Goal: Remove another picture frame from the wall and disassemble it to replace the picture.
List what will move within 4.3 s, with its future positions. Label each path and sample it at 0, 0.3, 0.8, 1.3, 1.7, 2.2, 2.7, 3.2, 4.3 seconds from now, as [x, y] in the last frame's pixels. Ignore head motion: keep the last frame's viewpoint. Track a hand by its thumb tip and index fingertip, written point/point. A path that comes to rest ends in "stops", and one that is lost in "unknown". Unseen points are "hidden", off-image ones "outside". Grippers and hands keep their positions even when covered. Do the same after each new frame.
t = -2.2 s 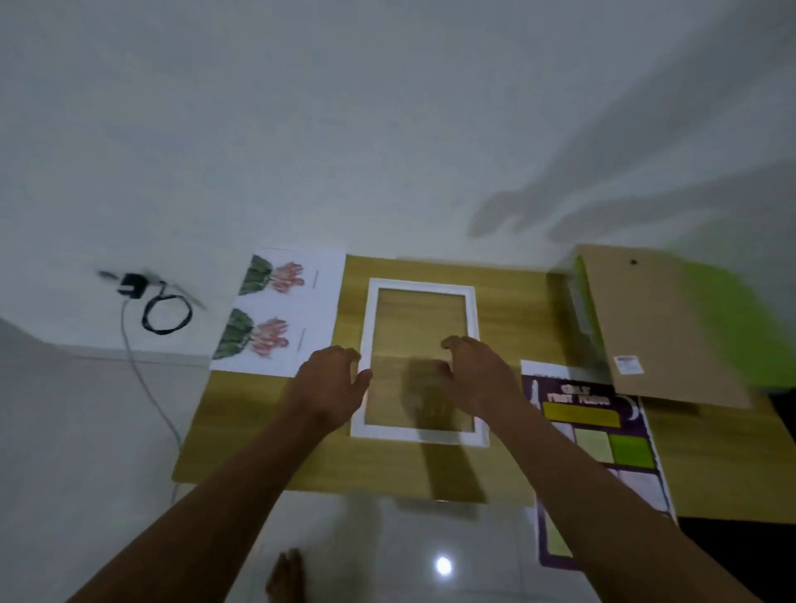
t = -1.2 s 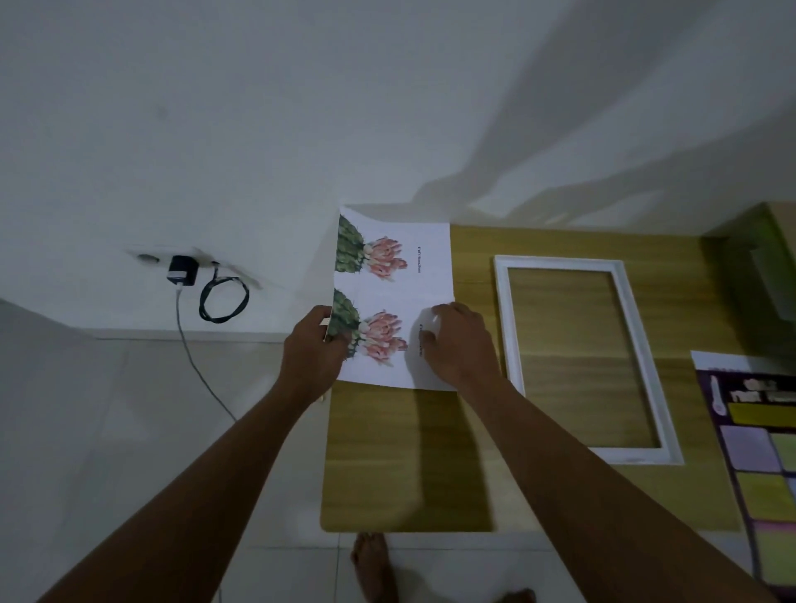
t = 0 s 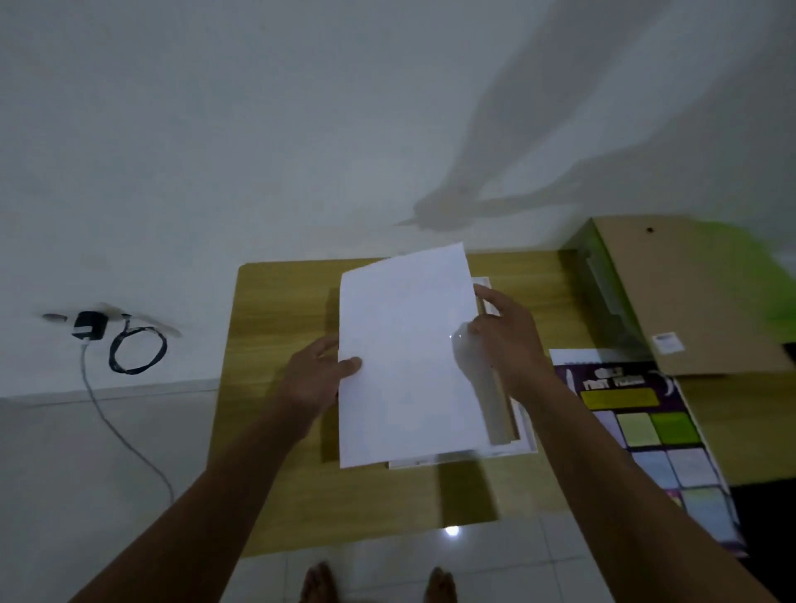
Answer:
pink flower print sheet: [408, 358] [455, 368] [453, 362] [451, 363] [448, 356] [448, 356] [448, 356] [448, 356] hidden
brown backing board: [682, 293] [682, 293] [682, 293] [682, 293] [682, 293] [682, 293] [665, 298] [657, 302] [446, 361]
left hand: [360, 361]/[345, 337] [402, 376]/[390, 343] [422, 384]/[406, 338] [429, 389]/[406, 344] [439, 369]/[411, 341] [625, 309]/[600, 294] [670, 305]/[636, 283] [648, 317]/[618, 271] [412, 389]/[399, 358]
right hand: [483, 326]/[468, 289] [511, 350]/[500, 319] [478, 374]/[485, 342] [488, 368]/[488, 333] [497, 360]/[501, 325] [685, 322]/[689, 298] [758, 317]/[762, 322] [746, 327]/[748, 287] [500, 380]/[511, 333]

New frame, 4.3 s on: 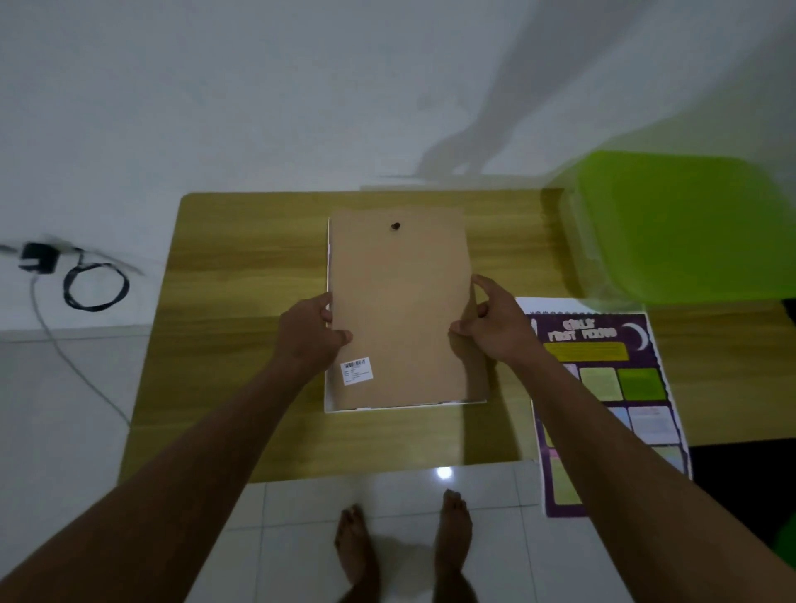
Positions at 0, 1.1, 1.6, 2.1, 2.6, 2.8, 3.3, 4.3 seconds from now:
left hand: [351, 332]/[341, 299] [353, 334]/[346, 299] [357, 336]/[348, 312] [382, 346]/[338, 292] [385, 348]/[366, 292] [385, 350]/[362, 295] [395, 321]/[391, 249] [392, 316]/[363, 252]
right hand: [453, 327]/[472, 278] [458, 330]/[473, 299] [452, 336]/[470, 284] [436, 348]/[453, 299] [432, 371]/[454, 291] [426, 354]/[448, 287] [424, 305]/[436, 253] [428, 304]/[446, 257]

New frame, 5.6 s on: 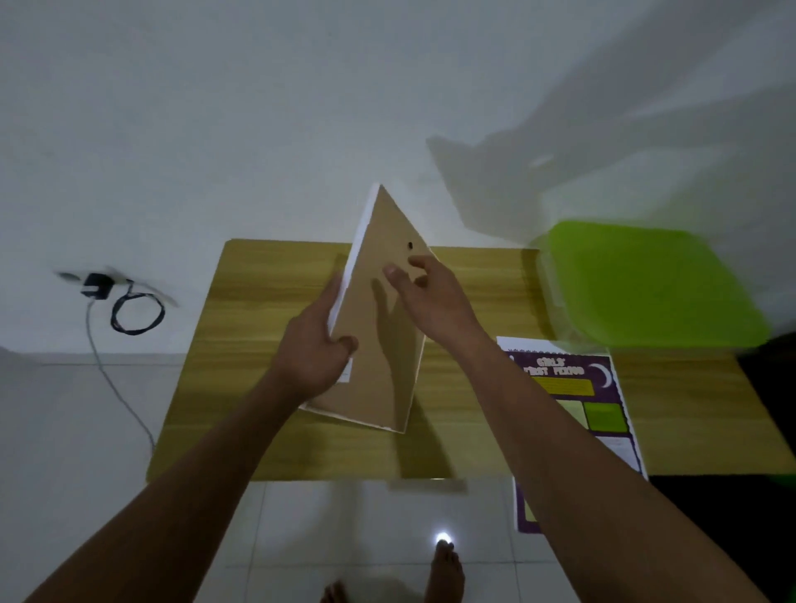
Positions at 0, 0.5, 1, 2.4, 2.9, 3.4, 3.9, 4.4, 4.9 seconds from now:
pink flower print sheet: hidden [405, 303] [565, 202] outside outside outside outside outside outside
white picture frame: [367, 313] [407, 317] [568, 205] outside outside outside outside outside outside
left hand: [355, 335]/[340, 265] [444, 364]/[411, 291] [420, 132]/outside unknown
right hand: [386, 262]/[407, 257] [475, 263]/[475, 251] [765, 168]/outside unknown

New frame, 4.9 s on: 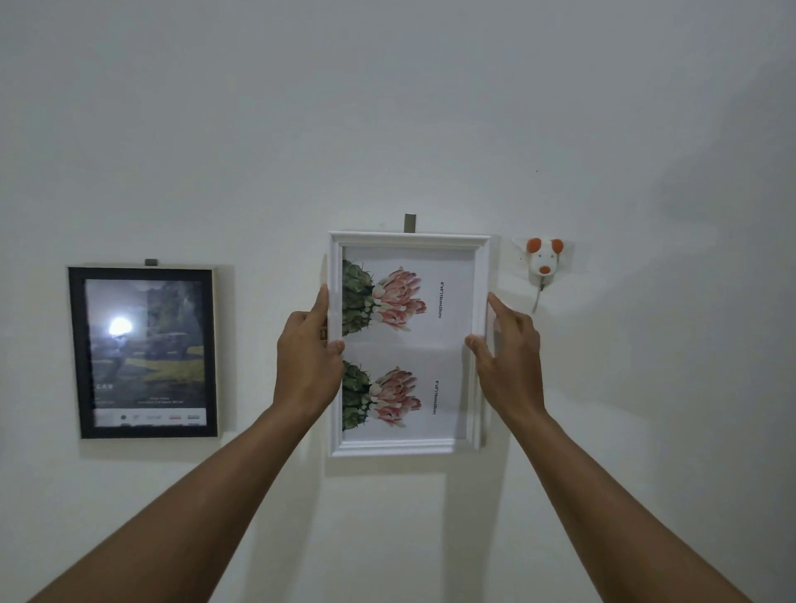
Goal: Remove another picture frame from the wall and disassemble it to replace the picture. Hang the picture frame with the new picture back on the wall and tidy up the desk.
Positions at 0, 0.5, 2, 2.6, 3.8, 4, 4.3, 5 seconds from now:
pink flower print sheet: [405, 342] [406, 343] [392, 369] hidden hidden hidden hidden hidden
white picture frame: [407, 343] [407, 345] [393, 369] [393, 369] [393, 369] hidden hidden hidden
left hand: [337, 337]/[319, 281] [342, 336]/[316, 282] outside outside outside outside outside outside
right hand: [473, 333]/[492, 293] [473, 335]/[498, 297] outside outside outside outside outside outside

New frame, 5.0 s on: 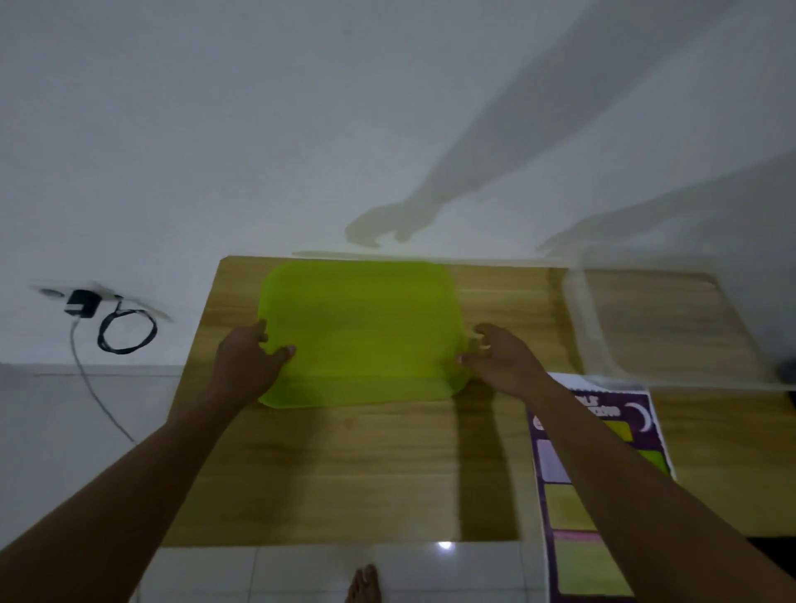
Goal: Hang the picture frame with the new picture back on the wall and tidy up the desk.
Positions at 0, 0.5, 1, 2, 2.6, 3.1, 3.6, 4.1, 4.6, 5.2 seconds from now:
purple poster with sheets beneath: [603, 485] [603, 485] [614, 490] [626, 507] [645, 534] [767, 510] [759, 358] [705, 318] [664, 330] [669, 329]
left hand: [293, 352]/[268, 327] [536, 463]/[511, 442] [585, 522]/[567, 492] [587, 504]/[541, 466] [606, 522]/[594, 483] [695, 469]/[764, 413] [666, 375]/[634, 322] [656, 379]/[606, 294] [643, 375]/[604, 292] [655, 375]/[609, 294]
right hand: [454, 357]/[472, 329] [624, 474]/[633, 461] [667, 515]/[672, 490] [679, 517]/[676, 469] [701, 548]/[690, 503] outside outside [690, 271]/[655, 248] [651, 291]/[623, 267] [658, 315]/[647, 296]

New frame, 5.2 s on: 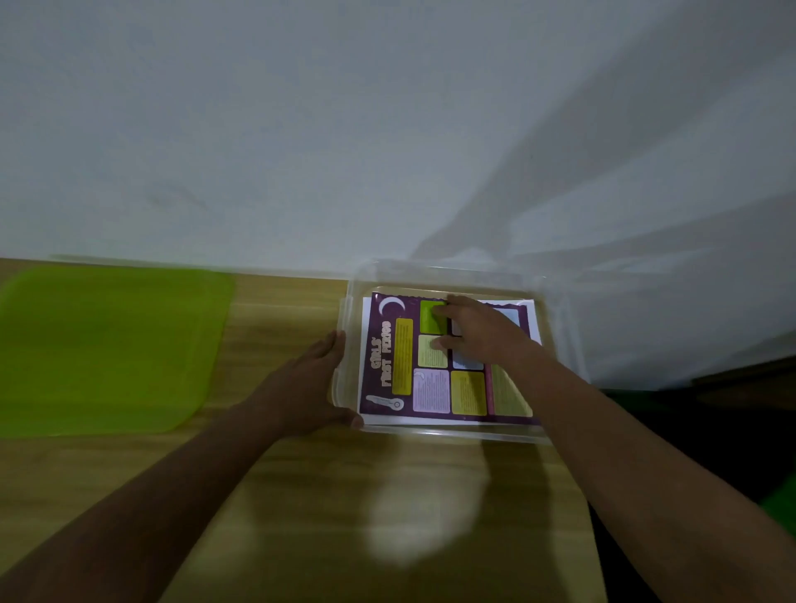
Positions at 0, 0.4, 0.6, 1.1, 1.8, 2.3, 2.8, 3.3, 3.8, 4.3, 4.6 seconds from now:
green plastic lid: [102, 349] [102, 349] [102, 349] [118, 349] [128, 354] [377, 372] [453, 357] stops
left hand: [366, 422]/[347, 322] [247, 361]/[230, 325] [105, 360]/[97, 335] outside outside [251, 383]/[244, 307] [357, 368]/[331, 316] [361, 362]/[337, 317] [368, 361]/[343, 322] [365, 358]/[348, 317] [367, 357]/[348, 315]
right hand: [434, 343]/[440, 319] [328, 303]/[341, 275] [211, 327]/[242, 300] [170, 365]/[217, 342] [212, 391]/[261, 332] [489, 406]/[516, 347] [556, 379]/[581, 328] [554, 374]/[574, 334] [562, 368]/[581, 338] [554, 365]/[582, 335] [553, 365]/[583, 335]

